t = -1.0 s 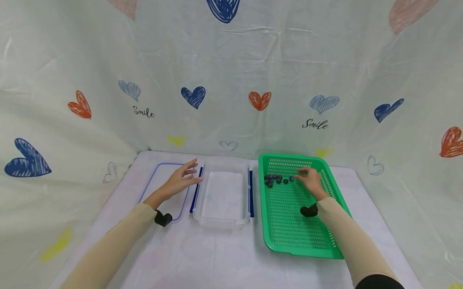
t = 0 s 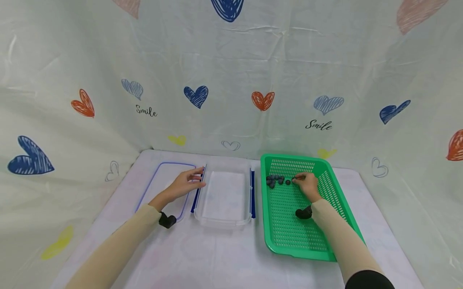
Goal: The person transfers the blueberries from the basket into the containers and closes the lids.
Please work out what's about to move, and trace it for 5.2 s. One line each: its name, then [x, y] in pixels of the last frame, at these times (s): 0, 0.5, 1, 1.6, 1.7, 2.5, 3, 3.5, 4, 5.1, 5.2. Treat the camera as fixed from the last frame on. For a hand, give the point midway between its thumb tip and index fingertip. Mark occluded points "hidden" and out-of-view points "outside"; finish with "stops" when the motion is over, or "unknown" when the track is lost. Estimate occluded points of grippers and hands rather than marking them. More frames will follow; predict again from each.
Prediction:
blueberry: [294, 181] [296, 178] [298, 173] [295, 169] [294, 169] [282, 162] [270, 158] [259, 157] [249, 160] [233, 168] [232, 169]
right hand: [294, 179] [296, 177] [298, 173] [295, 170] [294, 169] [283, 162] [270, 158] [258, 159] [249, 161] [232, 169] [232, 170]

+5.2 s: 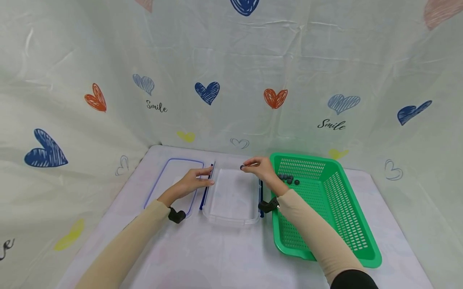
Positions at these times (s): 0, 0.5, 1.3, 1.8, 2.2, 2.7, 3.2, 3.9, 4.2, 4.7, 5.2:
blueberry: [242, 167] [236, 180] stops
right hand: [241, 168] [246, 164] [273, 157] [286, 160] [293, 164] [300, 169] [299, 176] [297, 181] [297, 182] [296, 183] [297, 179]

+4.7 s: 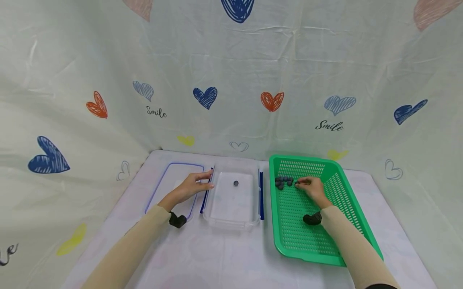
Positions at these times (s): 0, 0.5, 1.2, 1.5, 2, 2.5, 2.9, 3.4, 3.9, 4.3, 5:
blueberry: [297, 185] [297, 180] [292, 171] [290, 167] [282, 163] [271, 161] [261, 163] [251, 168] [247, 171] [250, 210] [250, 210]
right hand: [296, 184] [297, 181] [292, 171] [289, 168] [281, 163] [270, 162] [260, 164] [250, 169] [246, 173] [246, 174] [250, 169]

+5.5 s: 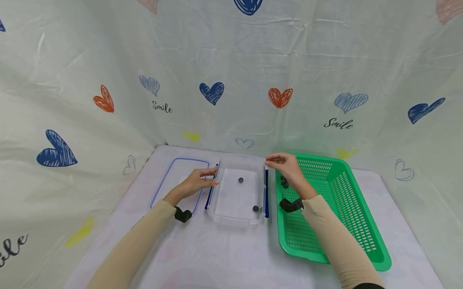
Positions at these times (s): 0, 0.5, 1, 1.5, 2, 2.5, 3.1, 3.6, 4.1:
right hand: [264, 161] [277, 159] [287, 161] [292, 164] [295, 169] [297, 172] [296, 175] stops

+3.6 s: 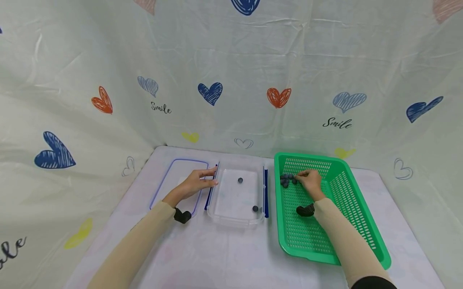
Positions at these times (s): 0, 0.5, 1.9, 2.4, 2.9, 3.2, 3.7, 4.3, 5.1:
blueberry: [296, 177] [296, 177] [294, 168] [289, 164] [285, 161] [284, 160] [276, 159] [261, 163] [241, 166]
right hand: [296, 177] [296, 177] [295, 167] [290, 164] [287, 161] [285, 160] [277, 160] [263, 163] [247, 166]

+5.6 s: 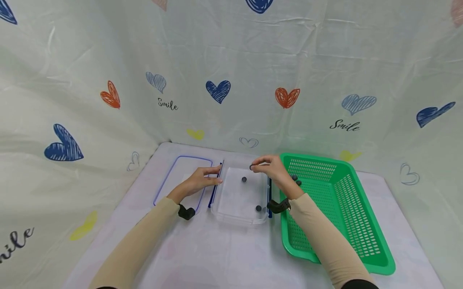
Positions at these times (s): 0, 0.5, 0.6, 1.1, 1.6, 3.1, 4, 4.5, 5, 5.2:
blueberry: [251, 167] [251, 168] [251, 168] [220, 208] stops
right hand: [249, 167] [249, 168] [249, 168] [250, 168] [252, 166] [291, 162] [303, 172] [300, 180] stops

